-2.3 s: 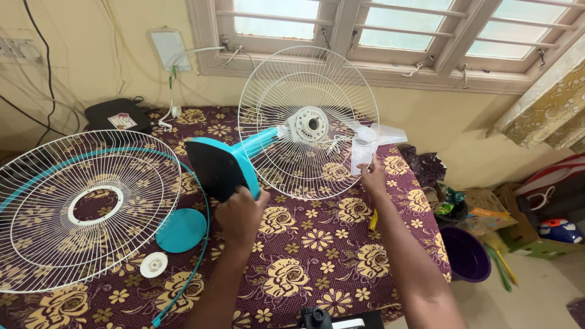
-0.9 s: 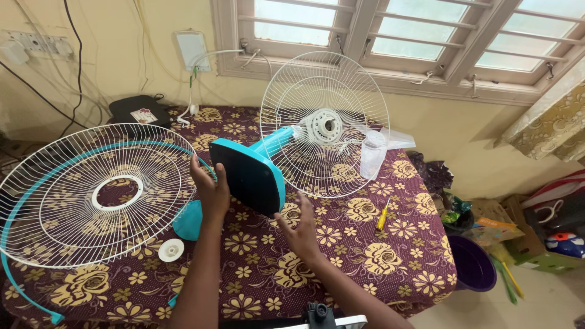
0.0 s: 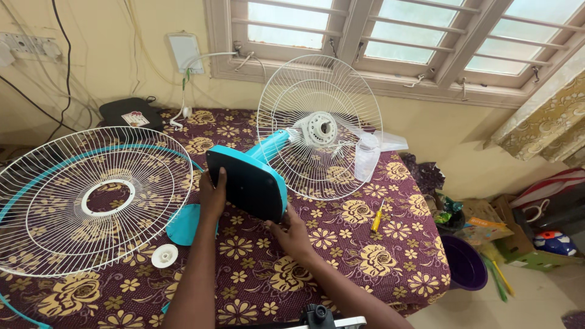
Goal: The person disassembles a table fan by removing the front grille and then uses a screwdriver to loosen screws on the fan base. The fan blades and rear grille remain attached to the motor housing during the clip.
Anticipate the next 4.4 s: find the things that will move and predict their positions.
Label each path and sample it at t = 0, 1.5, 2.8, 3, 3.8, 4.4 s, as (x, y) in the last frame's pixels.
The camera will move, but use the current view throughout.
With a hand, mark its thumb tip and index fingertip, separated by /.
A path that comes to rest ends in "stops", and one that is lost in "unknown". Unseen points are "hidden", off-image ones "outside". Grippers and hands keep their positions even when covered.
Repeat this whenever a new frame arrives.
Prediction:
teal table fan with white rear grille: (276, 143) (284, 151) (282, 162) stops
left hand: (224, 169)/(220, 169) (247, 190)/(230, 194) (262, 213)/(239, 208) (266, 215)/(240, 211) (267, 220)/(248, 211) (274, 223)/(261, 221)
right hand: (268, 223)/(274, 199) (331, 193)/(348, 193) (344, 179)/(352, 169) (345, 175)/(356, 165) (339, 160)/(351, 147) (337, 152)/(353, 139)

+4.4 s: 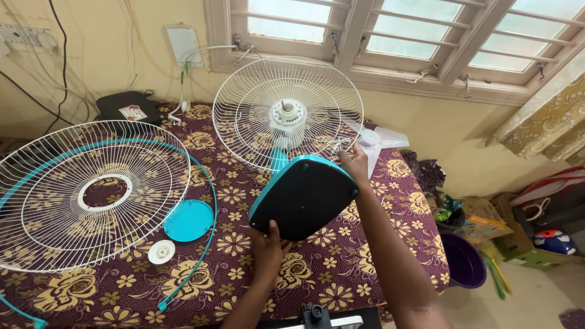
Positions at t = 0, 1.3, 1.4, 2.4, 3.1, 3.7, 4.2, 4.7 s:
left hand: (273, 221)/(260, 218) (270, 225)/(264, 227) (271, 226)/(265, 228) (267, 229)/(265, 231) (269, 227)/(266, 231) (268, 226)/(264, 226) (268, 229)/(265, 229) (276, 236)/(262, 234)
right hand: (338, 150)/(354, 136) (324, 139)/(342, 128) (322, 138)/(341, 126) (302, 138)/(325, 118) (313, 138)/(324, 124) (322, 196)/(311, 196) (307, 207)/(308, 205) (308, 207)/(308, 205)

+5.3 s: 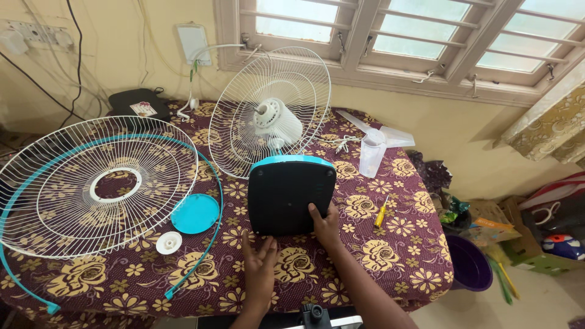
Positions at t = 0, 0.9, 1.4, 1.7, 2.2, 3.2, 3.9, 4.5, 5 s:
yellow screwdriver: (382, 213) (382, 213) (383, 208) (377, 214) (374, 196) (351, 196) stops
left hand: (272, 243)/(244, 234) (307, 237)/(291, 212) (310, 237)/(293, 210) (308, 238)/(294, 212) (318, 205)/(306, 182) (328, 176)/(326, 166) (327, 175)/(326, 169) stops
right hand: (311, 204)/(310, 205) (332, 204)/(325, 192) (367, 215)/(377, 205) (366, 216)/(371, 214) (367, 206)/(369, 201) (343, 203)/(349, 197) stops

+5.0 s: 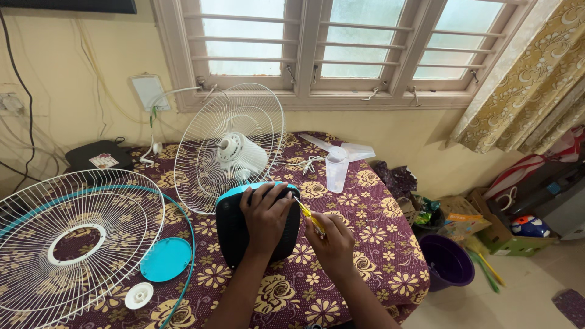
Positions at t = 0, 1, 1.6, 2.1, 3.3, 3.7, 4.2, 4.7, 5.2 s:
right hand: (306, 222)/(312, 214) (303, 223)/(308, 215) (306, 219)/(311, 214) (303, 221)/(306, 211) (316, 223)/(317, 214) (313, 218)/(311, 213) (308, 218)/(309, 210) (300, 222)/(304, 211) (302, 225)/(300, 213)

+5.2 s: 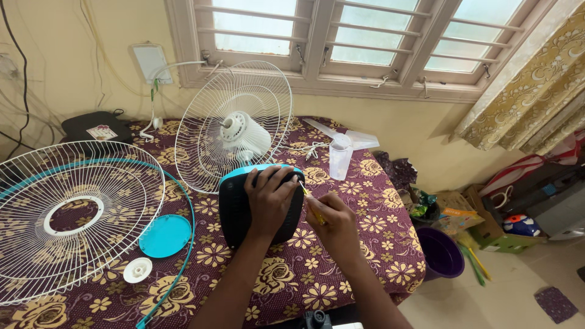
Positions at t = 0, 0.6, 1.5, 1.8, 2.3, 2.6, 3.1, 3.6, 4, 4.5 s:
right hand: (306, 210)/(306, 197) (305, 213)/(303, 209) (315, 210)/(319, 198) (312, 208)/(316, 198) (310, 207)/(314, 197) (310, 206)/(314, 197) (307, 206)/(312, 196) (304, 209)/(307, 197) (302, 214)/(300, 199) (308, 214)/(298, 211)

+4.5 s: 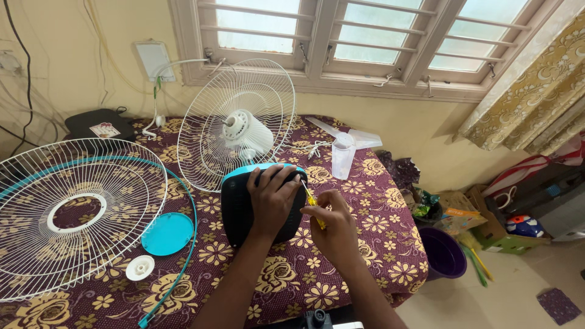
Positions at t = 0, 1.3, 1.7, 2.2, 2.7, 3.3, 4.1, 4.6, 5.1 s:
yellow screwdriver: (312, 202) (315, 201) (312, 198) (310, 201) (331, 207) (315, 204) (313, 204) (309, 205) (316, 203)
right hand: (312, 213)/(302, 210) (310, 205)/(314, 202) (310, 211)/(308, 203) (306, 217)/(305, 210) (338, 214)/(337, 207) (317, 214)/(322, 203) (313, 214)/(318, 202) (307, 214)/(313, 203) (315, 211)/(317, 202)

